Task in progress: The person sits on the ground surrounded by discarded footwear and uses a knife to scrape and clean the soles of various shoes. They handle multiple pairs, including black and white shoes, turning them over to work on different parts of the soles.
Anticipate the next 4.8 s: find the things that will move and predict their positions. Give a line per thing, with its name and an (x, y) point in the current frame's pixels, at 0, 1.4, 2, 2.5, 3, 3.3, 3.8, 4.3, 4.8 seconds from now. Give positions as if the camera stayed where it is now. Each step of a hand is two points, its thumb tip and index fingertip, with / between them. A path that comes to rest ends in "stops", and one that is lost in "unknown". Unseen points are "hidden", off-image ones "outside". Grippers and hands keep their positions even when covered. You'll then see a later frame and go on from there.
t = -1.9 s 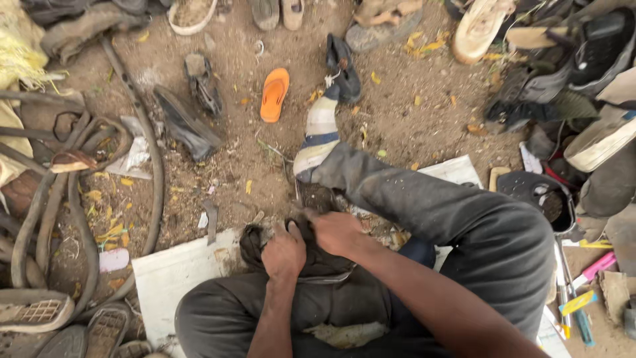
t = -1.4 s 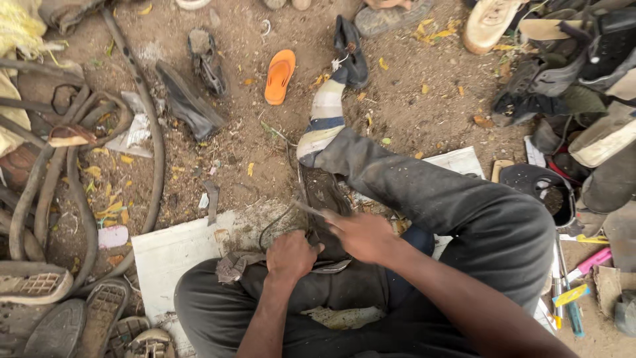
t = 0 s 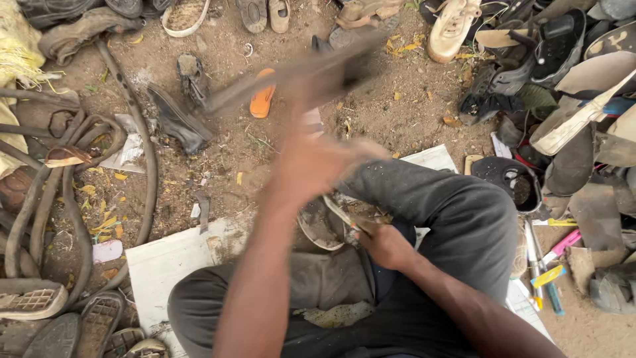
knife with red and black handle: (345, 218) (333, 235) (344, 211) (323, 243) (319, 237) (316, 219) (312, 245) (297, 203) (280, 195)
worn light-edged shoe sole: (322, 217) (322, 217) (74, 287) hidden hidden hidden hidden hidden hidden
small dusty dark sandal: (193, 81) (193, 81) (193, 81) (193, 81) (209, 114) (241, 200) (265, 188) stops
left hand: (331, 161)/(314, 96) (306, 174)/(292, 179) (233, 241)/(235, 244) (206, 115)/(193, 113) (208, 134)/(193, 141) (240, 228)/(215, 208) (271, 204)/(253, 193) (268, 203)/(262, 186) (266, 199)/(262, 190)
right hand: (360, 235)/(357, 217) (341, 247)/(337, 233) (356, 230)/(357, 211) (338, 260)/(333, 240) (332, 251)/(331, 239) (327, 239)/(327, 221) (330, 271)/(330, 245) (310, 220)/(310, 205) (295, 215)/(288, 196)

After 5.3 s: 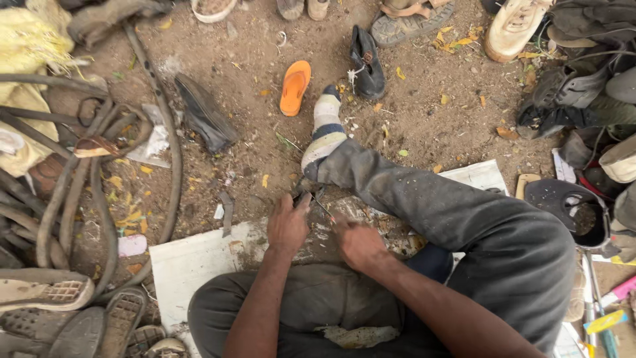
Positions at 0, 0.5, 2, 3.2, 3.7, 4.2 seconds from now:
knife with red and black handle: (327, 212) (333, 222) (316, 245) (330, 242) (333, 258) (328, 260)
small dusty dark sandal: (307, 199) (301, 199) (304, 209) (315, 217) stops
left hand: (306, 211)/(307, 194) (302, 214)/(303, 211) (302, 207)/(301, 202) (307, 206)/(309, 202) (307, 207)/(310, 207) (303, 207)/(303, 206)
right hand: (342, 233)/(337, 211) (337, 231)/(340, 228) (320, 257)/(320, 254) (336, 264)/(339, 264) (332, 271)/(337, 263) (326, 266)/(325, 261)

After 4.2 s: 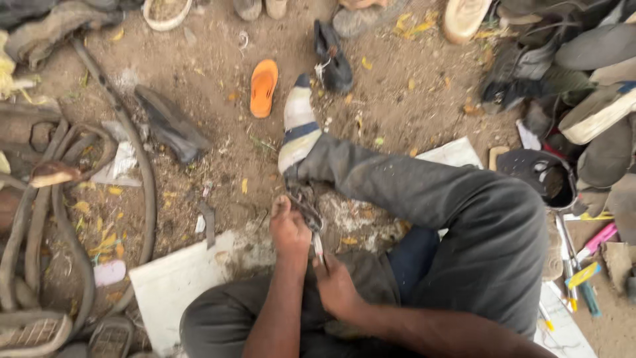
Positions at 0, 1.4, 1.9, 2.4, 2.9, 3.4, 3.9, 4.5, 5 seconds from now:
knife with red and black handle: (318, 246) (345, 221) (352, 211) (346, 207) (343, 208) (334, 216) (331, 213) (315, 216) (329, 251)
small dusty dark sandal: (303, 207) (325, 188) (304, 190) (311, 188) (312, 194) (299, 201) stops
left hand: (286, 196)/(287, 196) (336, 218)/(328, 209) (336, 199)/(329, 193) (327, 181)/(318, 183) (318, 189)/(314, 187) (302, 186)/(300, 181) (297, 186)/(296, 196) (290, 191)/(286, 203) (284, 184)/(289, 190)
right hand: (317, 252)/(316, 247) (347, 230)/(351, 233) (358, 223)/(358, 223) (351, 217)/(354, 218) (348, 222)/(349, 217) (341, 227)/(341, 220) (338, 227)/(339, 218) (328, 237)/(325, 225) (332, 258)/(329, 243)

